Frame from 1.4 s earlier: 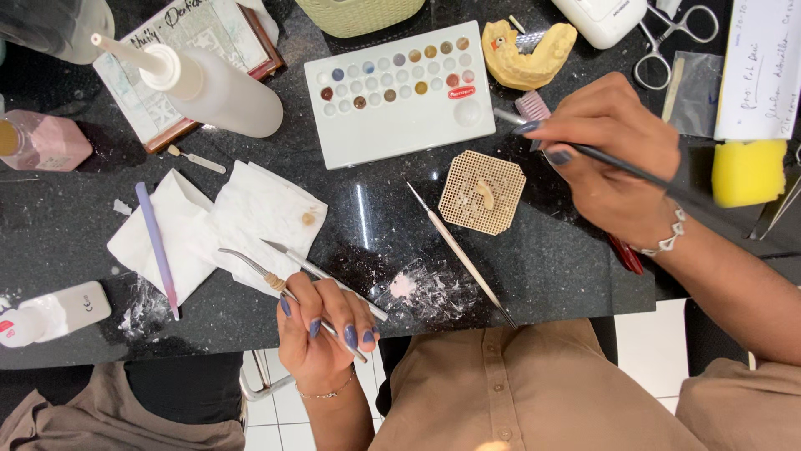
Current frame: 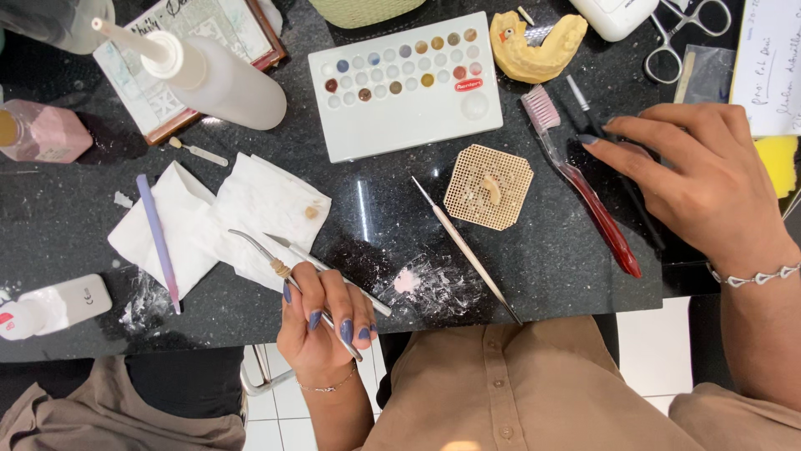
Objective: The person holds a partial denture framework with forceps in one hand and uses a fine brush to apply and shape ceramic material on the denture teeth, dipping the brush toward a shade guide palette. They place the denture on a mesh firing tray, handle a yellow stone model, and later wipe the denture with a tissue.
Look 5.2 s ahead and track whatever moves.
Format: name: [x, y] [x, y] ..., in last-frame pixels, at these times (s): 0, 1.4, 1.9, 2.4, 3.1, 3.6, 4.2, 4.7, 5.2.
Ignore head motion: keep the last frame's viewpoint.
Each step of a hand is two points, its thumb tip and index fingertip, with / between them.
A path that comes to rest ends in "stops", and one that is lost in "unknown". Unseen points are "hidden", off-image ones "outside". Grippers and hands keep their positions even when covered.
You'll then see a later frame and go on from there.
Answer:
white-handled fine brush: [466, 249] [603, 209] [607, 151] [590, 147] [655, 230] [634, 281] [627, 284] [682, 267] [669, 284]
curved steel forceps with rubber band: [295, 284] [264, 275] [238, 249] [261, 225] [266, 234] stops
mesh firing tray with dental bridge: [488, 187] [488, 187] [488, 187] [488, 187] [488, 187] [488, 187] [488, 187] [488, 187] [505, 205]
left hand: [284, 283]/[312, 315] [254, 285]/[285, 272] [239, 244]/[212, 219] [257, 241]/[210, 206] [236, 255]/[210, 236] [238, 257]/[223, 242] [238, 272]/[224, 248] [468, 240]/[458, 182] [502, 273]/[480, 201]
right hand: [634, 166]/[599, 149] [606, 301]/[612, 280] [624, 169]/[622, 153] [609, 166]/[611, 159] [671, 270]/[684, 272] [670, 304]/[661, 298] [661, 303]/[651, 301] [686, 310]/[715, 310] [675, 309]/[720, 323]

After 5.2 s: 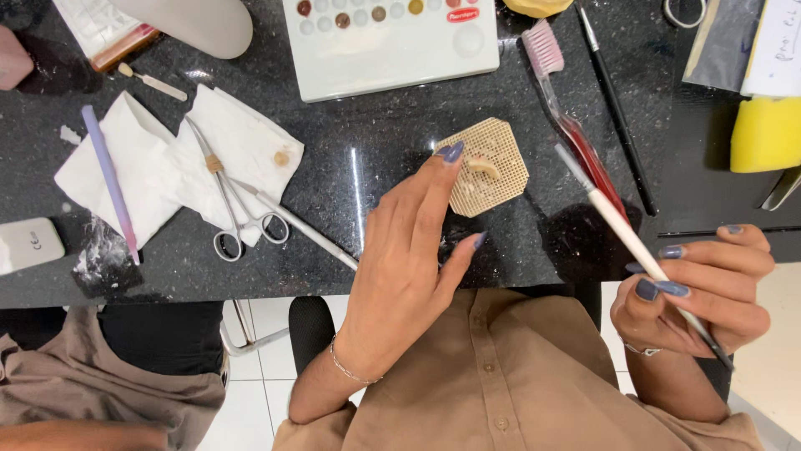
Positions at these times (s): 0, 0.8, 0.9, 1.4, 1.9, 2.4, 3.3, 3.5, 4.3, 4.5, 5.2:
white-handled fine brush: [642, 254] [577, 279] [564, 278] [550, 269] [549, 270] [548, 274] [542, 280] [544, 282] [550, 280] stops
left hand: [469, 237]/[443, 153] [478, 228]/[413, 141] [472, 230]/[408, 149] [427, 227]/[385, 181] [409, 225]/[384, 188] [410, 227]/[389, 193] [411, 230]/[397, 198] [411, 231]/[398, 200] stops
right hand: [646, 282]/[691, 298] [568, 294]/[570, 280] [556, 293]/[559, 280] [542, 275]/[541, 268] [540, 279]/[541, 271] [538, 281]/[538, 280] [533, 282]/[535, 283] [530, 282]/[532, 283] [537, 278]/[537, 283] stops

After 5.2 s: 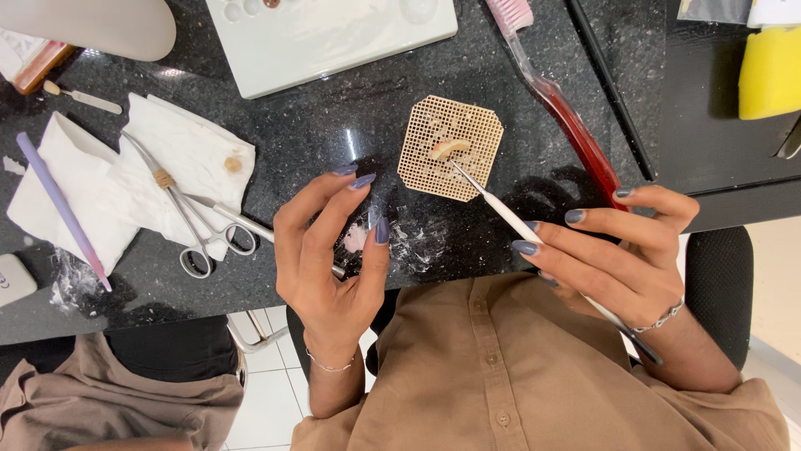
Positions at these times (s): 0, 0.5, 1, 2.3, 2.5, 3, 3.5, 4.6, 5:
left hand: [378, 222]/[356, 188] [380, 222]/[357, 189] [382, 225]/[362, 192] [382, 228]/[362, 197] [383, 228]/[363, 197] [385, 229]/[363, 199] [387, 233]/[366, 204] stops
right hand: [535, 255]/[534, 256] [535, 255]/[536, 256] [535, 262]/[540, 257] [532, 264]/[530, 256] [528, 263]/[528, 257] [530, 267]/[533, 263] [532, 273]/[532, 266] [534, 262]/[540, 255] [545, 262]/[549, 262]

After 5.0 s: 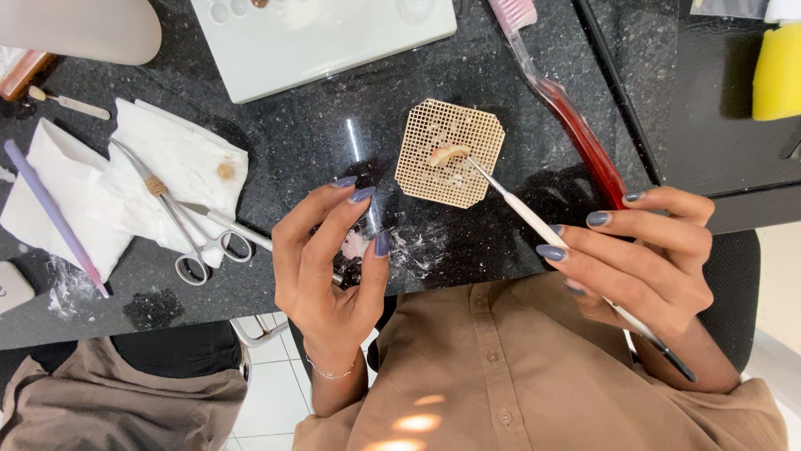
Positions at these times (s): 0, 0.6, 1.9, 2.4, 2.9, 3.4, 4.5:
white-handled fine brush: [573, 259] [469, 331] [350, 190] stops
mesh firing tray with dental bridge: [451, 154] [451, 154] [451, 154] [448, 164] [664, 21] [663, 15] [605, 20]
left hand: [379, 231]/[354, 199] [433, 335]/[461, 287] [340, 208]/[280, 190] [301, 226]/[267, 218] [294, 224]/[264, 215] [291, 221]/[261, 209] [351, 233]/[330, 213]
right hand: [555, 261]/[560, 261] [499, 360]/[502, 360] [465, 218]/[499, 97] [460, 220]/[480, 121] [629, 98]/outside [632, 84]/outside [528, 184]/[549, 95]

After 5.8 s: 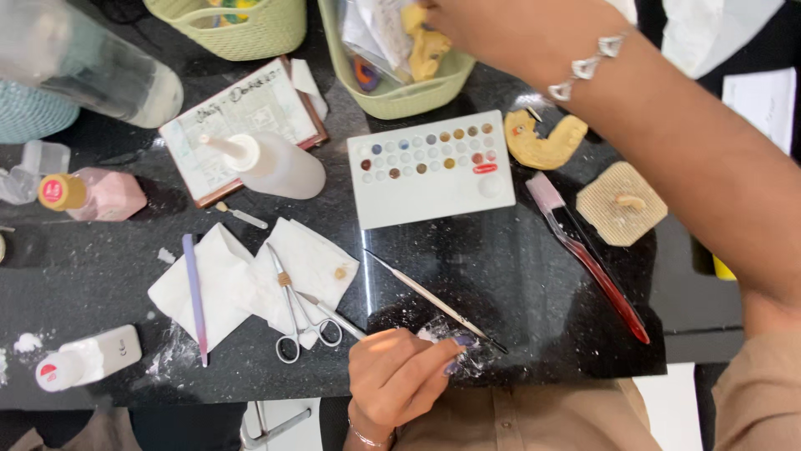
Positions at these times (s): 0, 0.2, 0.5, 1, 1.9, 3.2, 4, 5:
green plastic basket: [398, 50] [398, 50] [398, 50] [398, 50] [402, 37] [410, 36] [518, 376] [506, 365]
paper slips with clear plastic bag: [378, 35] [378, 35] [378, 35] [378, 35] [385, 18] [393, 25] [508, 351] [503, 349]
small yellow stone dental model: [427, 48] [427, 48] [427, 48] [427, 48] [439, 73] [441, 82] [509, 412] [483, 403]
left hand: [445, 353]/[449, 339] [452, 365]/[451, 352] [446, 411]/[438, 378] [414, 255]/[415, 217] [391, 161]/[399, 153] [393, 155]/[392, 158] outside outside/[422, 419]

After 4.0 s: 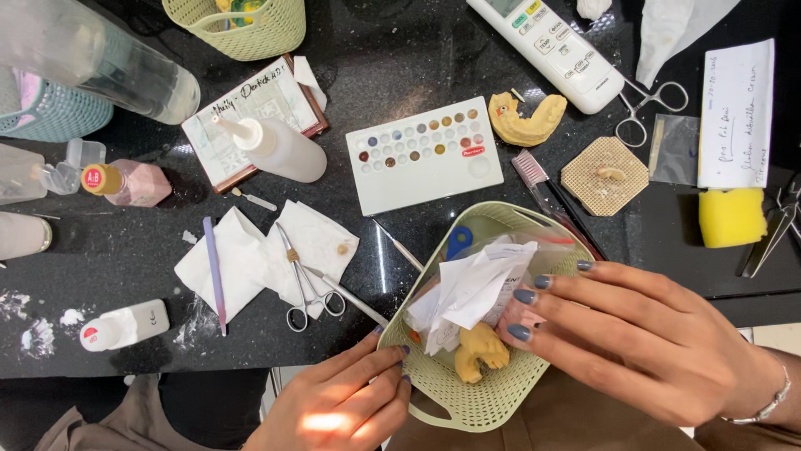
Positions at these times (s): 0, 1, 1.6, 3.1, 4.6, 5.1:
green plastic basket: [486, 316] [474, 304] [473, 301] [489, 285] [507, 224] [507, 224]
paper slips with clear plastic bag: [473, 291] [470, 290] [496, 294] [501, 234] [489, 199] [531, 214]
small yellow stone dental model: [481, 351] [456, 342] [456, 346] hidden [471, 285] [462, 270]
left hand: [386, 399]/[394, 383] [419, 403]/[400, 352] [404, 368]/[399, 357] [408, 364]/[392, 360] [410, 318]/[381, 298] [342, 275]/[327, 251]
right hand: [573, 354]/[533, 331] [522, 324]/[486, 265] [583, 303]/[539, 269] [491, 345]/[454, 340] [478, 284]/[461, 258] [477, 283]/[455, 258]

